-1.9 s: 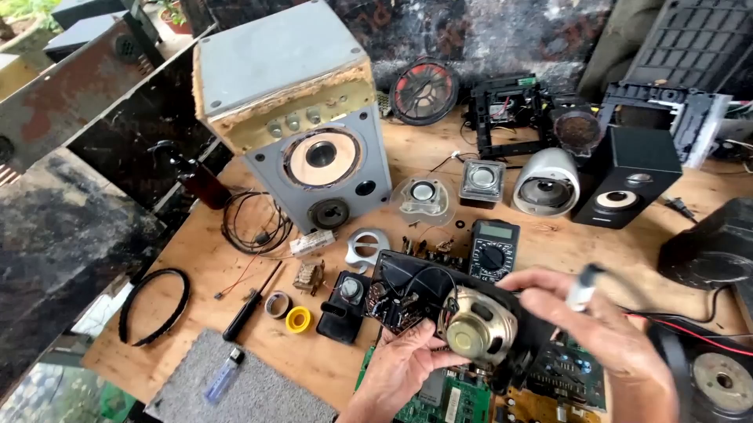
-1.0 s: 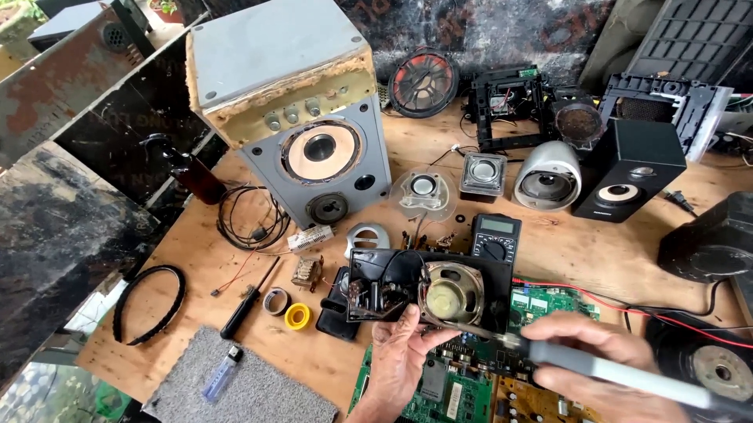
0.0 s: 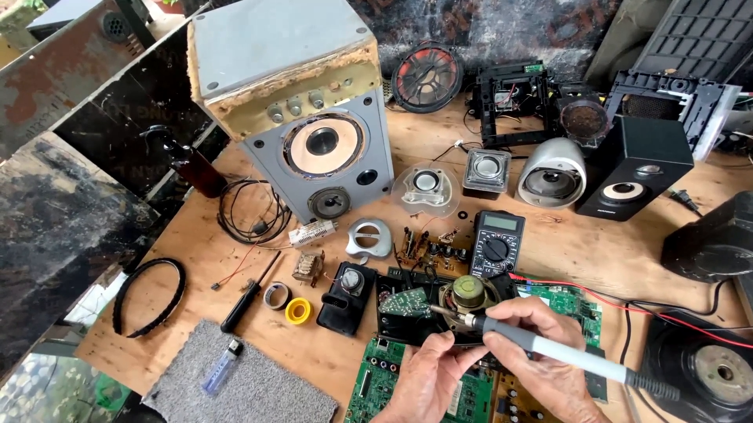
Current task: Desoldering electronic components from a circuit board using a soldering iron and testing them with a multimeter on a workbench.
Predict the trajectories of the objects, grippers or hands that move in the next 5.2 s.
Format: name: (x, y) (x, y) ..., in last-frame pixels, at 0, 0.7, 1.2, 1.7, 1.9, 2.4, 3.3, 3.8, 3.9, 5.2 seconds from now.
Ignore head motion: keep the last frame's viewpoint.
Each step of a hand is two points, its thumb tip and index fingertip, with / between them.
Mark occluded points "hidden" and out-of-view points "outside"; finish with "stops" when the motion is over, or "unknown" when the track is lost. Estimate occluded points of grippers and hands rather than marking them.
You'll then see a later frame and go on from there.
black speaker panel with driver and small circuit board: (445, 308) (443, 322) (447, 321) (440, 324) (441, 326) (442, 333) (445, 336) stops
white and grey soldering iron: (555, 350) (600, 391) (590, 359) (576, 322) (576, 323) (567, 353) (561, 336) (565, 334) (565, 334) (568, 341)
left hand: (452, 329)/(454, 317) outside/(456, 367) (464, 358)/(431, 279) (454, 351)/(434, 291) (457, 353)/(444, 294) (466, 359)/(451, 300) (473, 363)/(455, 298) (473, 375)/(445, 300) (473, 371)/(450, 300) (479, 371)/(458, 298)
right hand: (486, 331)/(493, 316) (529, 381)/(525, 352) (518, 354)/(508, 326) (510, 332)/(497, 304) (518, 322)/(505, 303) (484, 347)/(480, 322) (488, 334)/(484, 315) stops

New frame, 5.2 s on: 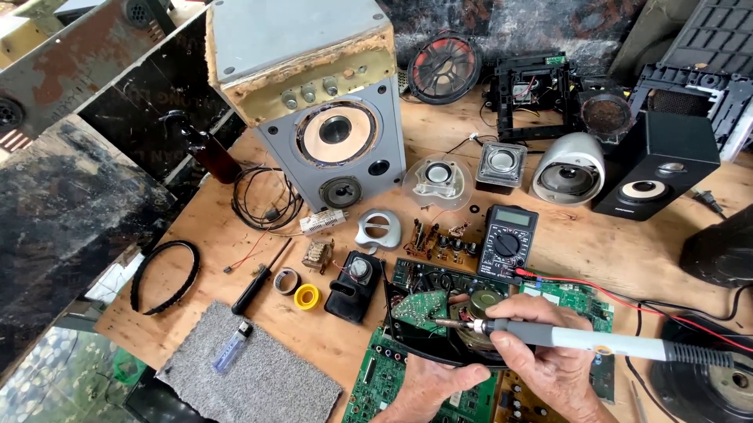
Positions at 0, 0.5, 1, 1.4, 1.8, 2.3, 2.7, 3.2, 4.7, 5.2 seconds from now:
white and grey soldering iron: (576, 338) (573, 344) (565, 341) (565, 342) (564, 344) (563, 338) (561, 335) (560, 335) (562, 327) (561, 325)
left hand: (483, 363)/(466, 291) (483, 366)/(464, 301) stops
right hand: (497, 329)/(494, 312) (491, 333)/(489, 315) (484, 332)/(484, 313) (484, 333)/(483, 314) (481, 336)/(480, 317) (484, 331)/(481, 314) (484, 329)/(481, 314) (482, 329)/(480, 313) (487, 324)/(482, 308) (488, 321)/(483, 305)

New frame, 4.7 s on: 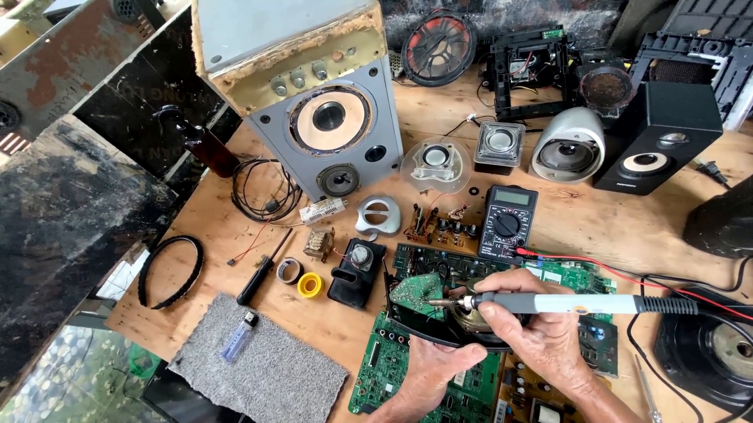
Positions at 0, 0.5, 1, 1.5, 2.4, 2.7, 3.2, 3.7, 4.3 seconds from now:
left hand: (482, 344)/(462, 286) (482, 344)/(459, 286) (484, 346)/(463, 288) (486, 349)/(462, 290) (493, 350)/(470, 297) (492, 351)/(470, 298) (495, 353)/(471, 298) (496, 355)/(463, 290) (495, 356)/(467, 304)

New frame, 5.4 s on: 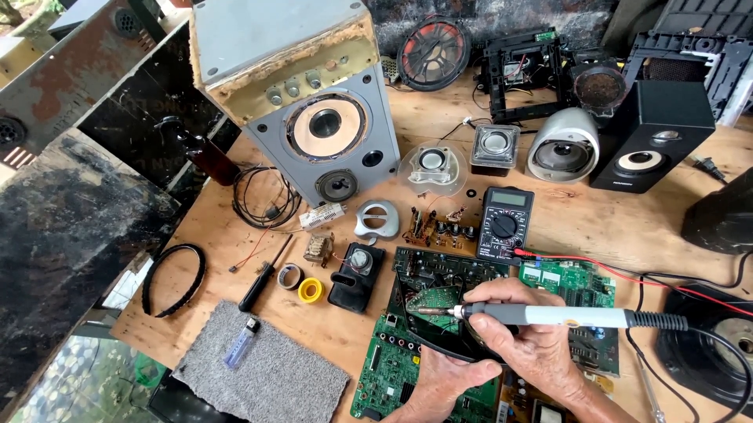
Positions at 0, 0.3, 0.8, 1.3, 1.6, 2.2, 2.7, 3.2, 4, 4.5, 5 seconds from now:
white and grey soldering iron: (551, 315) (548, 314) (567, 308) (561, 307) (577, 305) (568, 301) (571, 300) (570, 299) (577, 297) stops
left hand: (497, 356)/(469, 299) (495, 357)/(460, 293) (496, 357)/(468, 296) (494, 356)/(461, 297) (490, 351)/(461, 287) (482, 348)/(455, 288) (481, 347)/(456, 288) (482, 347)/(451, 288) (484, 350)/(456, 289) (486, 352)/(457, 290) (490, 352)/(462, 288)
right hand: (476, 315)/(472, 297) (473, 314)/(470, 299) (489, 305)/(485, 291) (485, 304)/(480, 292) (497, 305)/(492, 295) (493, 306)/(488, 299) (495, 303)/(491, 298) (494, 303)/(489, 295) (501, 297)/(494, 292) stops

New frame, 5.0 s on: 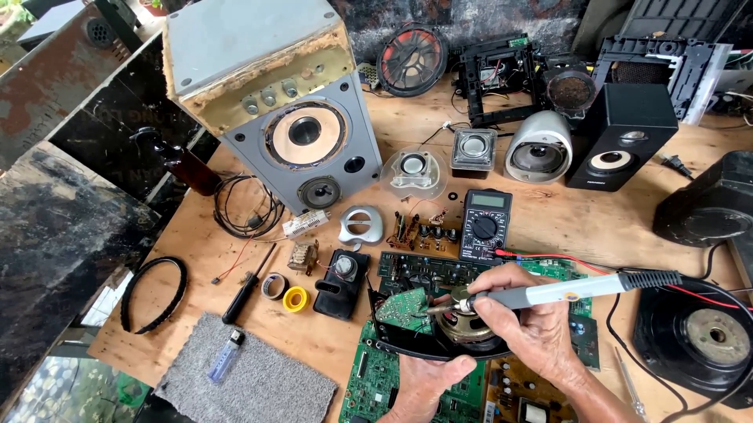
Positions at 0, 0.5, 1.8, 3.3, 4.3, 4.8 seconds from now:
white and grey soldering iron: (552, 293) (559, 287) (564, 285) stops
right hand: (479, 297)/(472, 290) (487, 293)/(481, 287) (493, 287)/(484, 281) stops

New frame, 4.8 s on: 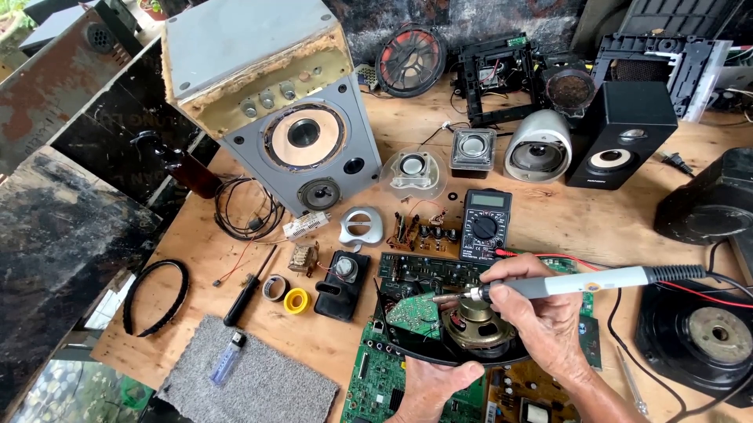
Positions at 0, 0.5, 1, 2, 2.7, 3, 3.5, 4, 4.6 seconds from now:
white and grey soldering iron: (567, 283) (560, 281) (558, 281) (555, 282) (551, 284) stops
right hand: (496, 287)/(488, 281) (493, 286)/(484, 281) (490, 286)/(484, 282) (487, 288)/(480, 286) (483, 290)/(476, 287) (485, 290)/(476, 286) (486, 288)/(477, 285) (486, 290)/(477, 286) (481, 293)/(473, 289)

